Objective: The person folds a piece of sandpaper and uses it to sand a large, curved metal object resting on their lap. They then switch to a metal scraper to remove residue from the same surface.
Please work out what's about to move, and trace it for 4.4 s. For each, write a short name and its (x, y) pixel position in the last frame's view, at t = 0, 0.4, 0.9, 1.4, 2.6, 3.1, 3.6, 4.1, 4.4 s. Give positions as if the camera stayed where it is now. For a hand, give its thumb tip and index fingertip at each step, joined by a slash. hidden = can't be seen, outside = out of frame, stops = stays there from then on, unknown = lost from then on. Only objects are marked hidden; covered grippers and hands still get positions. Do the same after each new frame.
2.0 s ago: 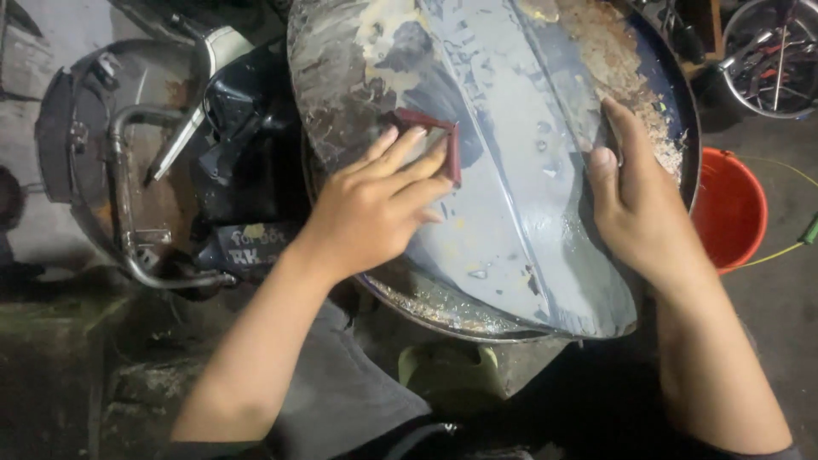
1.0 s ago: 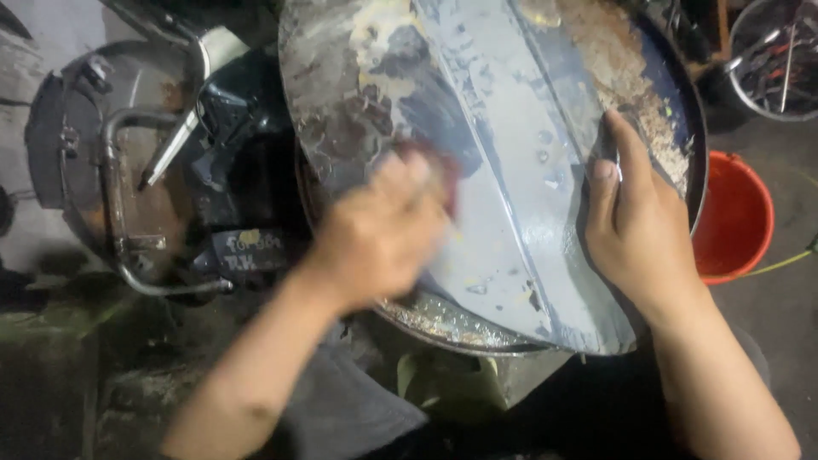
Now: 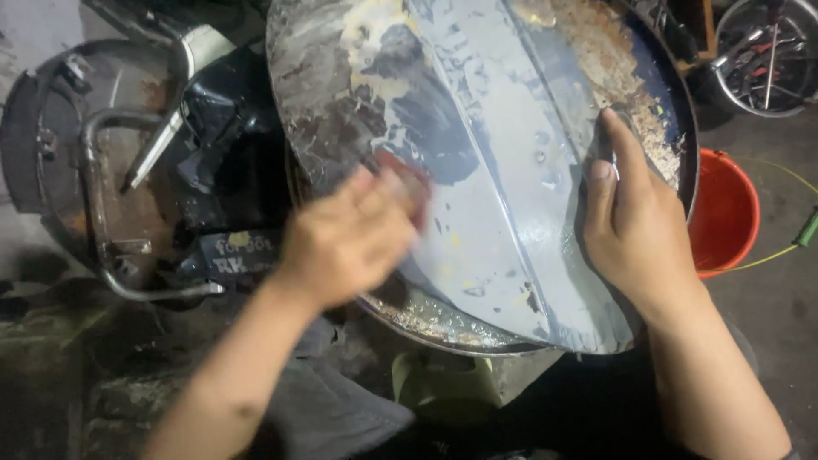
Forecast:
folded dark red sandpaper: (401, 187) (357, 146) (406, 199) (414, 217) (389, 223) (428, 250) (412, 200) (395, 110) (420, 100)
left hand: (410, 228)/(402, 231) (376, 185)/(369, 199) (421, 235)/(415, 241) (438, 277)/(420, 264) (409, 270)/(400, 267) (434, 284)/(441, 283) (408, 244)/(429, 253) (410, 148)/(414, 157) (440, 152)/(436, 169)

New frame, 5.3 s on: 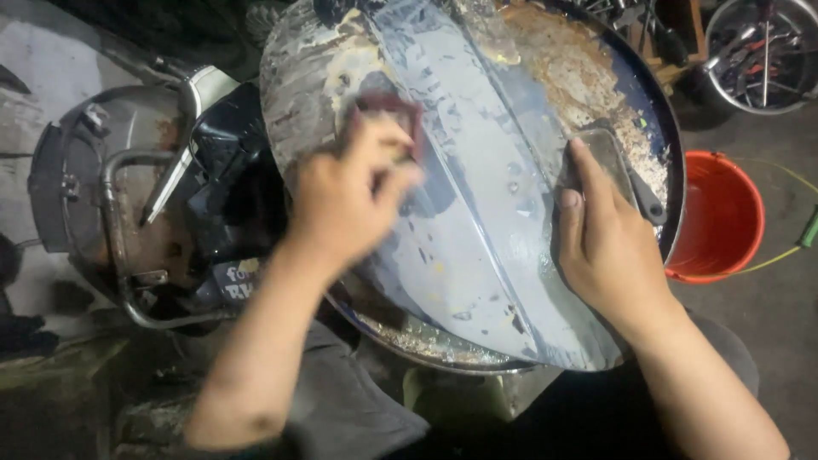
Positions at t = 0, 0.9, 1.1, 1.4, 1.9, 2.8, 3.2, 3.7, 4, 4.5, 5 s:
folded dark red sandpaper: (386, 128) (389, 121) (393, 110) (397, 134) (428, 169) (430, 186) (368, 140) (421, 192) (418, 186) (368, 132) (434, 194)
left hand: (416, 152)/(402, 133) (433, 158)/(419, 127) (412, 155)/(413, 144) (435, 174)/(418, 157) (438, 215)/(454, 187) (434, 222)/(471, 225) (381, 171)/(398, 162) (434, 231)/(457, 228) (437, 226)/(460, 221) (377, 159)/(397, 155) (448, 233)/(466, 241)

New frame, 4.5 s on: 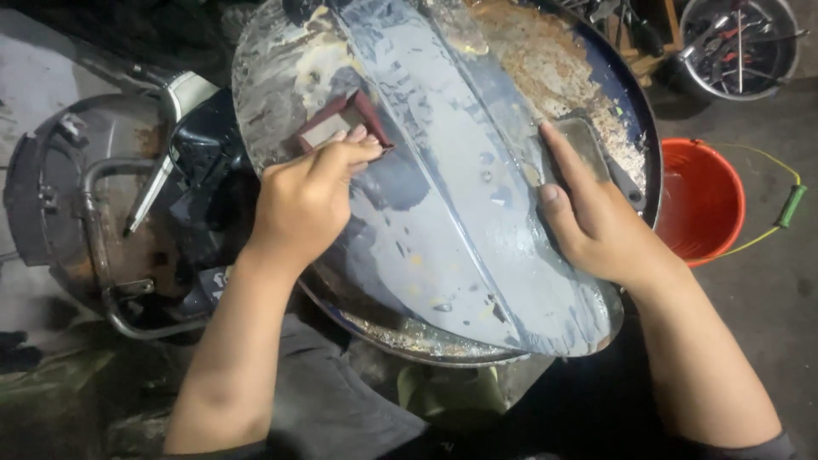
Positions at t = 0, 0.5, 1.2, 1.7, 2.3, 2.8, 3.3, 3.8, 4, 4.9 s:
folded dark red sandpaper: (340, 129) (410, 189) (449, 198) (448, 134) (511, 204) (588, 207) (575, 151) hidden hidden hidden
metal scraper with dark handle: (613, 166) (613, 166) (613, 166) (613, 166) hidden hidden hidden (610, 168) (604, 162) (531, 247)
left hand: (352, 156)/(371, 151) (426, 227)/(444, 235) (462, 244)/(479, 249) (458, 167)/(482, 169) (491, 230)/(540, 246) (548, 255)/(567, 217) (474, 224)/(477, 193) (456, 214)/(459, 184) (446, 210)/(448, 176) (431, 188)/(464, 177)
right hand: (547, 194)/(546, 128) (546, 196)/(545, 128) (555, 186)/(548, 126) (589, 192)/(549, 135) (564, 227)/(545, 163) (651, 212)/(629, 212) (590, 168)/(599, 164) (626, 177)/(619, 154) (619, 163)/(620, 173) (567, 331)/(549, 266)

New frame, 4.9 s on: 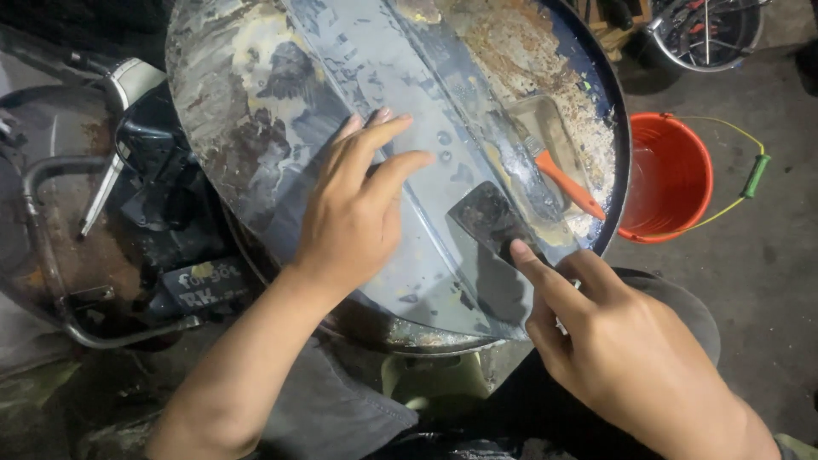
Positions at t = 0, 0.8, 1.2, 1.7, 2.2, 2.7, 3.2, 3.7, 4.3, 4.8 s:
metal scraper with dark handle: (498, 227) (499, 228) (494, 220) (502, 229) (499, 218) (495, 211) (492, 210) (496, 221) (493, 197) (527, 239)
right hand: (540, 313)/(519, 247) (537, 313)/(516, 245) (532, 304)/(511, 237) (540, 318)/(520, 243) (535, 302)/(515, 234) (529, 293)/(511, 226) (529, 298)/(510, 221) (535, 306)/(515, 235) (526, 272)/(511, 211) (573, 326)/(548, 256)

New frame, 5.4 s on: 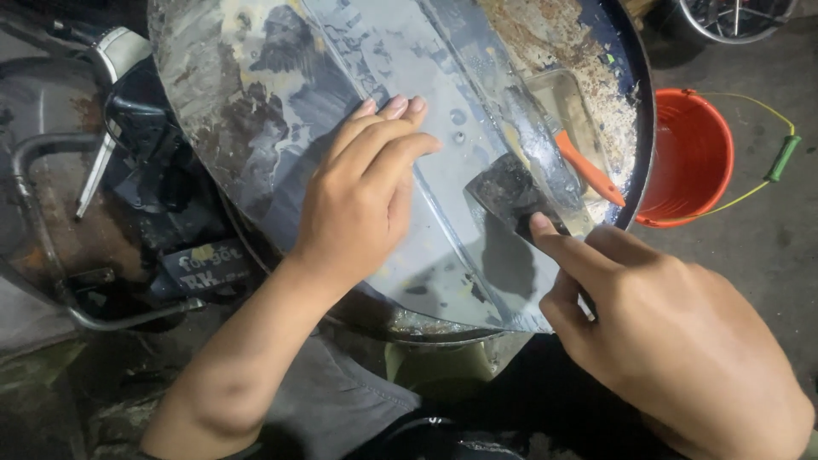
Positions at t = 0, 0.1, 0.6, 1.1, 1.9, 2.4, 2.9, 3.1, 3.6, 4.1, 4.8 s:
metal scraper with dark handle: (516, 202) (516, 202) (515, 188) (523, 212) (518, 215) (514, 194) (497, 165) (509, 188) (498, 167) (507, 194) (515, 211)
right hand: (562, 288)/(544, 220) (563, 288)/(544, 220) (550, 274)/(533, 199) (566, 307)/(543, 229) (563, 312)/(543, 236) (553, 284)/(539, 209) (535, 252)/(517, 179) (549, 275)/(533, 201) (535, 262)/(518, 184) (555, 288)/(531, 211) (569, 303)/(536, 233)

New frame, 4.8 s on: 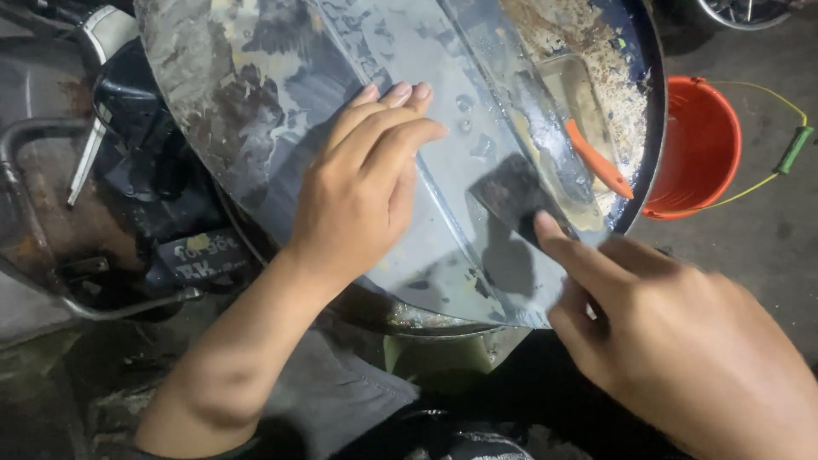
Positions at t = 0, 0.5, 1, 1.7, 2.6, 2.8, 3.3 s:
metal scraper with dark handle: (521, 203) (504, 173) (512, 184) (511, 190) (509, 192) (499, 184) (501, 173)
right hand: (576, 300)/(542, 226) (550, 269)/(527, 189) (559, 286)/(539, 198) (556, 290)/(534, 204) (558, 289)/(536, 207) (545, 276)/(524, 201) (548, 266)/(524, 187)

